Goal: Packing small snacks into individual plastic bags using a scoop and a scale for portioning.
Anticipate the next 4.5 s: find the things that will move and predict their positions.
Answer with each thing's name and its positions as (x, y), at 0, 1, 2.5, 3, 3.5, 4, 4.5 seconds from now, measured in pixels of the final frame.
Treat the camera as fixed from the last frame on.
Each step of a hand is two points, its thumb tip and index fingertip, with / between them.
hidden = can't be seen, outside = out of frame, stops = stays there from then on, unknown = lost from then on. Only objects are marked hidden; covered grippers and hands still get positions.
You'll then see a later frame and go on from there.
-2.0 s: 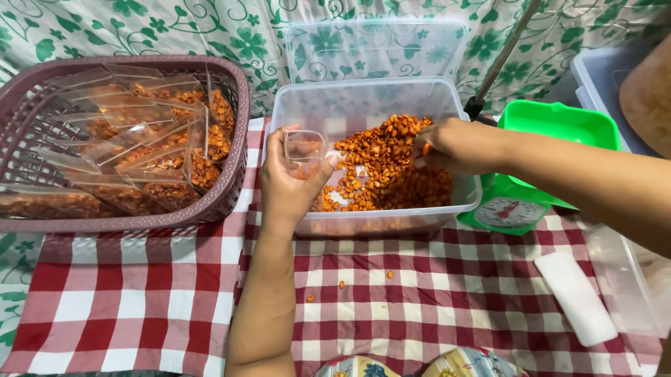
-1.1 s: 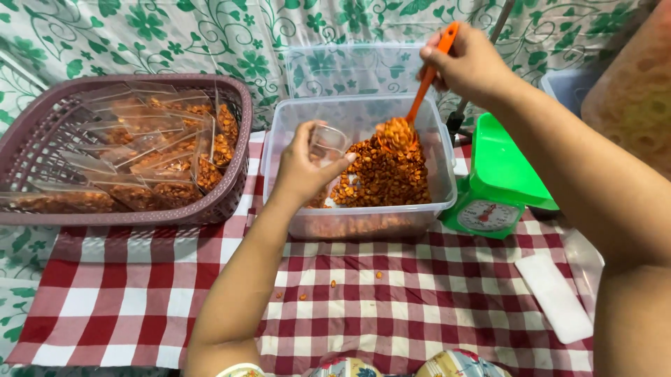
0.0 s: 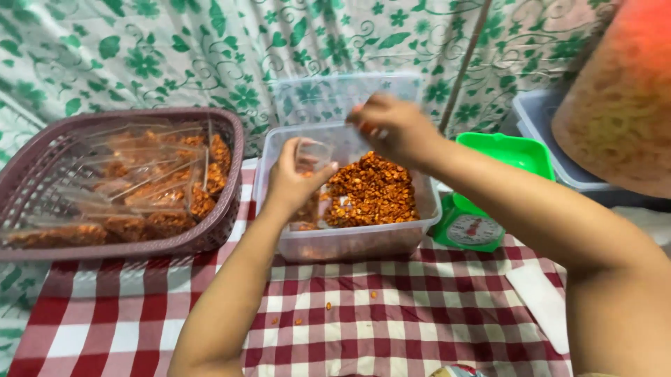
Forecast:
orange plastic scoop: (363, 123) hidden (377, 88) (340, 109) (369, 124) (322, 173) (351, 167)
small clear plastic snack bag: (310, 176) (296, 193) (340, 179) (333, 194) (313, 179) (298, 188) (297, 188)
left hand: (339, 171)/(313, 144) (326, 200)/(297, 177) (369, 168)/(333, 138) (353, 163)/(344, 143) (319, 152)/(298, 125) (327, 186)/(292, 157) (323, 183)/(292, 157)
right hand: (362, 126)/(352, 128) (353, 202)/(360, 194) (380, 19)/(383, 26) (323, 145)/(324, 144) (369, 114)/(360, 119) (332, 193)/(339, 191) (347, 183)/(350, 166)

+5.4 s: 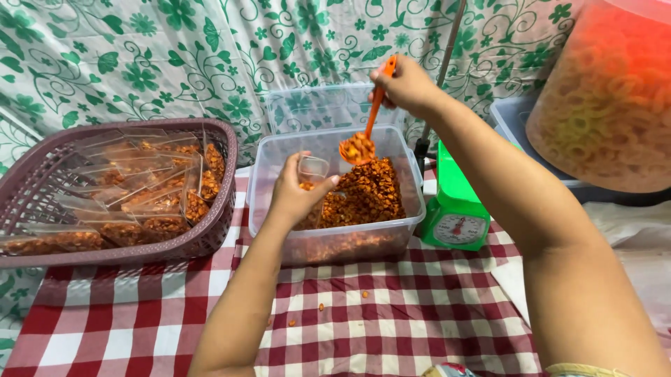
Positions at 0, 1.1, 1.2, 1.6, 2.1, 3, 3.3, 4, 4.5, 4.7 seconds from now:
orange plastic scoop: (369, 126) (320, 127) (319, 125) (319, 124) (337, 117) hidden hidden hidden hidden hidden
small clear plastic snack bag: (311, 186) (319, 200) (320, 198) (319, 199) (302, 192) (277, 197) stops
left hand: (336, 179)/(309, 155) (345, 163)/(325, 147) (343, 166)/(323, 150) (342, 165)/(322, 150) (317, 181)/(295, 151) (297, 192)/(271, 168) (297, 189)/(268, 168) (297, 186)/(267, 169) (299, 188)/(269, 170) (300, 191)/(270, 170)
right hand: (374, 73)/(379, 75) (306, 166)/(299, 168) (308, 170)/(302, 166) (310, 164)/(300, 161) (347, 145)/(329, 140) (357, 203)/(349, 198) (361, 202)/(352, 195) (361, 201)/(355, 195) (358, 204)/(352, 198) (358, 207)/(352, 202)

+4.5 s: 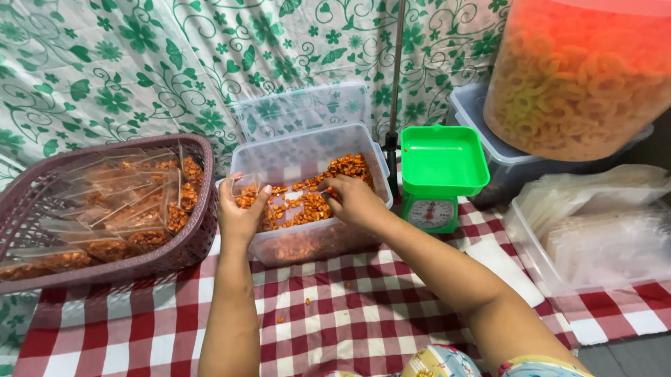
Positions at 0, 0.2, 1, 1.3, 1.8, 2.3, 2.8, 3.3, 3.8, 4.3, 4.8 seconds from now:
orange plastic scoop: hidden hidden (352, 185) (356, 147) (307, 85) (288, 110) (345, 195) hidden hidden hidden (343, 203)
small clear plastic snack bag: (253, 202) (254, 200) (255, 200) (262, 191) (285, 177) (288, 174) (276, 162) (355, 112) (449, 124) (448, 137) (451, 135)
left hand: (270, 187)/(241, 173) (271, 190)/(242, 173) (270, 190)/(244, 172) (287, 184)/(258, 163) (304, 154)/(279, 139) (310, 155)/(284, 138) (286, 137)/(261, 114) (356, 75)/(343, 45) (473, 96)/(460, 75) (480, 129)/(445, 86) (487, 125)/(443, 80)
right hand: (327, 197)/(322, 192) (327, 200)/(322, 195) (340, 171)/(344, 168) (353, 115)/(352, 112) (304, 43)/(305, 41) (299, 139)/(280, 139) (346, 194)/(338, 187) (350, 201)/(359, 204) (361, 205)/(359, 194) (408, 263)/(402, 249) (439, 286)/(433, 272)

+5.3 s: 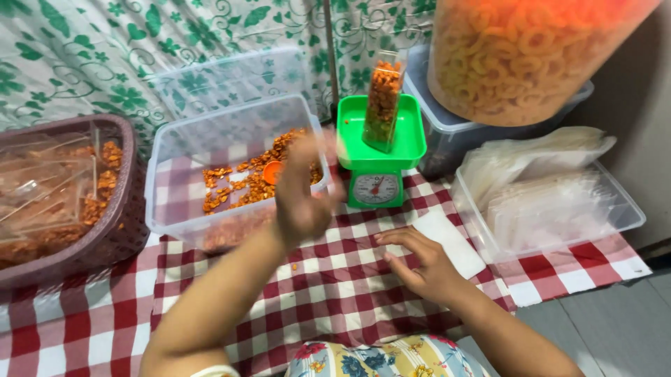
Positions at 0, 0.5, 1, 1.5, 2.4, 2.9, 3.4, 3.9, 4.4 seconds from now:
left hand: (327, 204)/(338, 148) (337, 275)/(346, 256) (333, 271)/(348, 256) (336, 276)/(344, 254) (312, 291)/(317, 266) (300, 356)/(307, 316) (272, 361)/(274, 316) (278, 300)/(284, 287) (302, 330)/(306, 289)
right hand: (386, 254)/(379, 245) (327, 289)/(331, 281) (328, 282)/(330, 279) (330, 280)/(327, 279) (336, 269)/(325, 266) stops

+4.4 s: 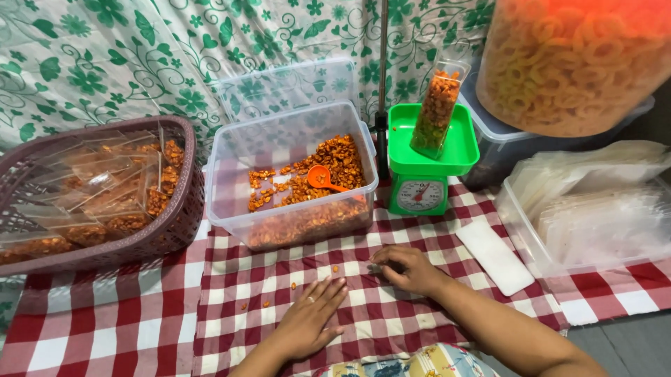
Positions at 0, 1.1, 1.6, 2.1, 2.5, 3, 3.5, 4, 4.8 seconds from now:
small clear plastic snack bag: (437, 109) (437, 109) (437, 109) (437, 109) (437, 109) (438, 112) (447, 84) (368, 246) (361, 259)
left hand: (346, 327)/(349, 287) (358, 326)/(364, 282) (356, 307)/(356, 271) (276, 274)/(280, 271) (278, 244)/(286, 238) (336, 257)/(334, 254) (336, 250)/(335, 244) (360, 274)/(344, 220) (363, 260)/(356, 237)
right hand: (382, 267)/(373, 263) (383, 265)/(374, 261) (379, 266)/(371, 262) (381, 262)/(374, 260) (446, 187)/(454, 193) (427, 99)/(481, 55) (435, 80)/(464, 37) (363, 280)/(352, 230) (360, 271)/(361, 233)

